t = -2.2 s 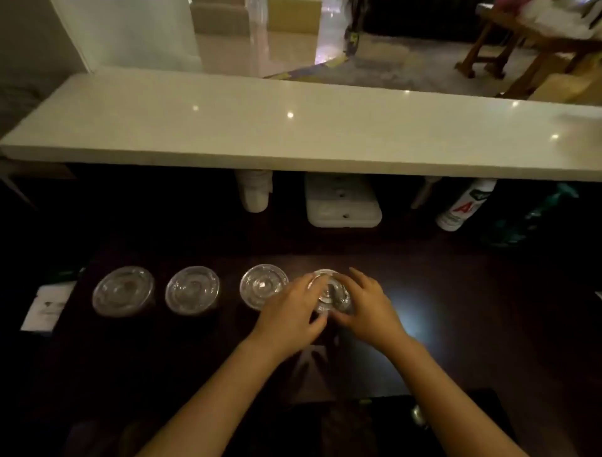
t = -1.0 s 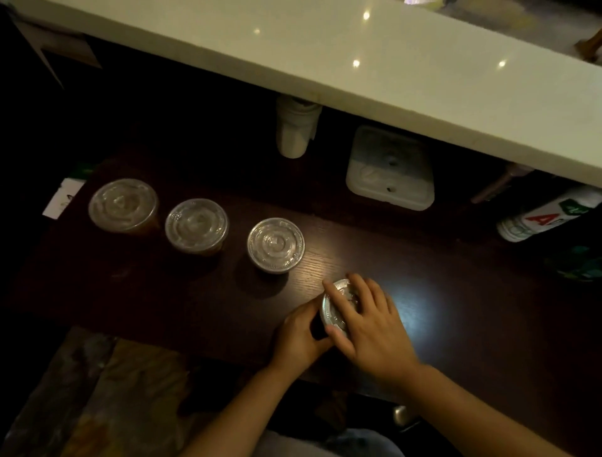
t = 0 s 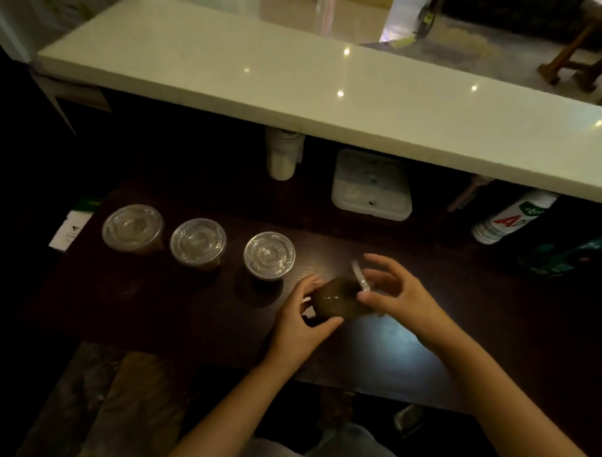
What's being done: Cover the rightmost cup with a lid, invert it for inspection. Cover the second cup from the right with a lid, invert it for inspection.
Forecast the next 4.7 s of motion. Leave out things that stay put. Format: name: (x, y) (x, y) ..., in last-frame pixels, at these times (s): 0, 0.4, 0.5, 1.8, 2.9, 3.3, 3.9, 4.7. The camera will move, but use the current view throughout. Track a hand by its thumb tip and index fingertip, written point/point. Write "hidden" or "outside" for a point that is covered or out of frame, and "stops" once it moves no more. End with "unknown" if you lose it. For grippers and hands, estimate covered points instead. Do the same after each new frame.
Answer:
lidded plastic cup of dark green drink: (342, 296) (342, 253) (337, 248) (351, 270) (343, 270) stops
lidded plastic cup of brown drink: (269, 257) (269, 257) (269, 257) (269, 257) (263, 269) (256, 300) (258, 302) (276, 303)
left hand: (342, 320)/(323, 274) (328, 242)/(334, 221) (319, 243)/(333, 217) (315, 288)/(334, 287) (267, 297)/(259, 269) (260, 326)/(256, 307) (264, 327)/(261, 303) (279, 329)/(270, 293)
right hand: (355, 295)/(360, 254) (371, 251)/(329, 245) (367, 250)/(322, 243) (345, 284)/(356, 250) (256, 299)/(259, 254) (241, 314)/(248, 285) (242, 311)/(248, 273) (266, 328)/(276, 278)

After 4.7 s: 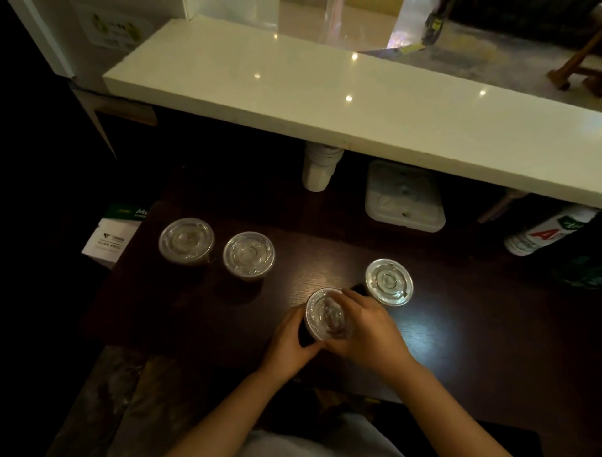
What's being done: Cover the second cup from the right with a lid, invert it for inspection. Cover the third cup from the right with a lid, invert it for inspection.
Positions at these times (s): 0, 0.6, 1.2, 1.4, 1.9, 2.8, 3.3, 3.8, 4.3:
lidded plastic cup of brown drink: (328, 317) (305, 270) (302, 283) (307, 285) (327, 270) (317, 273) (327, 272) stops
lidded plastic cup of light amber drink: (249, 257) (249, 257) (249, 257) (249, 257) (249, 257) (249, 257) (249, 257) (246, 282) (235, 309)
left hand: (329, 341)/(319, 306) (285, 272)/(284, 241) (302, 330)/(304, 265) (307, 336)/(307, 268) (304, 307)/(298, 275) (285, 283)/(306, 280) (251, 301)/(234, 285) (246, 309)/(239, 286) (232, 341)/(233, 324)
right hand: (322, 341)/(328, 292) (326, 269)/(300, 270) (325, 281)/(285, 280) (327, 281)/(289, 282) (353, 273)/(354, 261) (311, 295)/(320, 267) (259, 267)/(268, 232) (233, 302)/(251, 269) (217, 314)/(231, 287)

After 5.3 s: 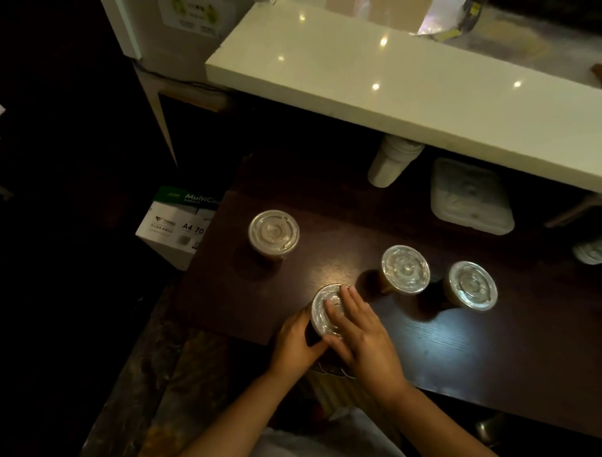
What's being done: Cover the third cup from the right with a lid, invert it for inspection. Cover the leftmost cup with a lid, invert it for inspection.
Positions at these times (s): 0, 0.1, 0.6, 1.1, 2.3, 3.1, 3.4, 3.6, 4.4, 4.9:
lidded plastic cup of light amber drink: (331, 312) (333, 312) (342, 297) (347, 267) (354, 248) (336, 252) (336, 256) stops
lidded plastic cup of reddish-brown drink: (274, 236) (274, 236) (274, 236) (274, 236) (274, 236) (274, 236) (274, 236) (274, 236) (256, 244) (254, 241)
left hand: (337, 333)/(322, 307) (338, 335)/(322, 303) (348, 319)/(329, 277) (343, 274)/(353, 240) (326, 276)/(328, 259) (314, 263)/(323, 252) (305, 263)/(320, 258) (304, 270)/(316, 266) (257, 267)/(247, 244) (244, 268)/(240, 247)
right hand: (325, 330)/(325, 297) (325, 331)/(326, 299) (357, 299)/(358, 274) (370, 274)/(336, 268) (356, 258)/(369, 230) (327, 270)/(332, 248) (331, 274)/(331, 255) (335, 275)/(330, 258) (249, 252)/(268, 227) (232, 249)/(244, 230)

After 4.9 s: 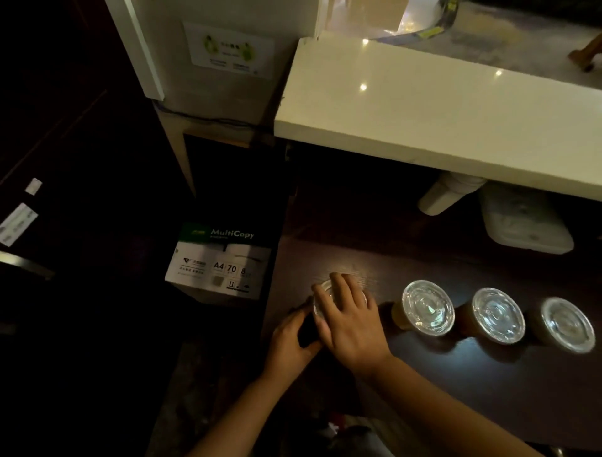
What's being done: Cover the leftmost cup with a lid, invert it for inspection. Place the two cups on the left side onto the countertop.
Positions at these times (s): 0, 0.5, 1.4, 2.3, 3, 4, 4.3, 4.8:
lidded plastic cup of reddish-brown drink: (334, 302) (339, 308) (336, 292) (339, 280) (363, 267) (358, 297) stops
left hand: (330, 334)/(313, 305) (333, 330)/(323, 303) (333, 314)/(319, 274) (342, 295)/(344, 247) (310, 280)/(335, 275) (315, 290)/(335, 288) (345, 308)/(329, 269) (356, 326)/(354, 276)
right hand: (316, 315)/(319, 288) (325, 323)/(343, 277) (359, 311)/(362, 279) (363, 288)/(337, 279) (372, 283)/(368, 272) (355, 342)/(355, 308) (398, 344)/(409, 309) (408, 338)/(430, 301)

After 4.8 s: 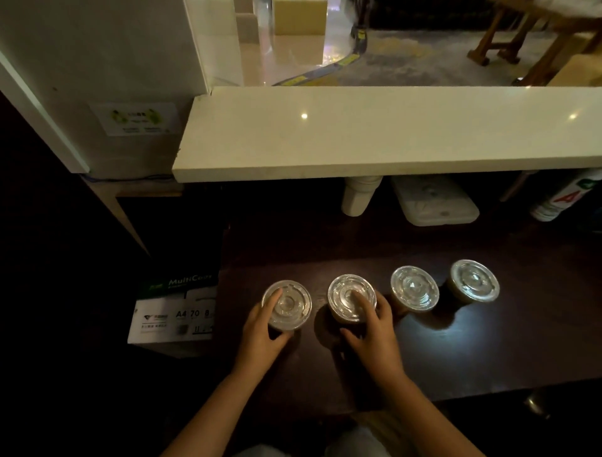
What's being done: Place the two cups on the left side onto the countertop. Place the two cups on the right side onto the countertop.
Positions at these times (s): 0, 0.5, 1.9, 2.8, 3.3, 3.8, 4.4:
lidded plastic cup of light amber drink: (352, 301) (345, 290) (313, 99) (305, 100) stops
lidded plastic cup of reddish-brown drink: (287, 306) (295, 292) (249, 100) (247, 101) stops
left hand: (294, 332)/(280, 287) (303, 314)/(287, 276) (259, 105)/(238, 70) (256, 116)/(226, 66) (374, 224)/(380, 193) (426, 320)/(429, 273) (418, 322)/(428, 280)
right hand: (343, 330)/(352, 291) (342, 313)/(346, 284) (310, 103)/(318, 74) (305, 108)/(317, 71) (402, 202)/(407, 182) (464, 307)/(471, 277) (459, 311)/(467, 277)

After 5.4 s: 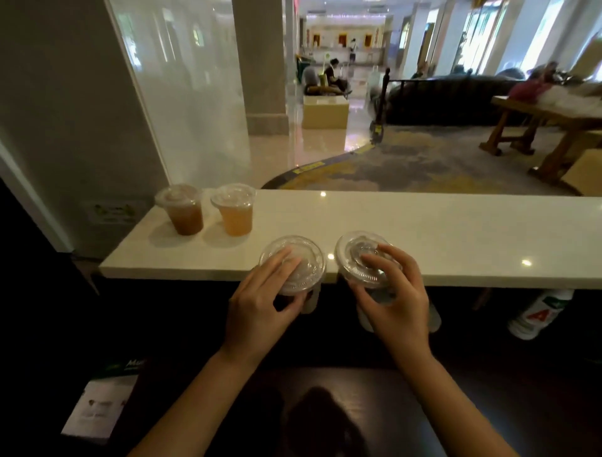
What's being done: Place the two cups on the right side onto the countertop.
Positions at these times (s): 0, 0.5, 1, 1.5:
lidded plastic cup of dark green drink: (363, 263) (330, 227) (333, 211) (334, 211)
lidded plastic cup of brown drink: (293, 269) (281, 227) (285, 206) (284, 205)
left hand: (302, 290)/(295, 254) (295, 243)/(286, 216) (297, 224)/(287, 198) (296, 221)/(288, 197)
right hand: (350, 285)/(362, 259) (322, 237)/(330, 213) (328, 222)/(334, 199) (327, 221)/(336, 199)

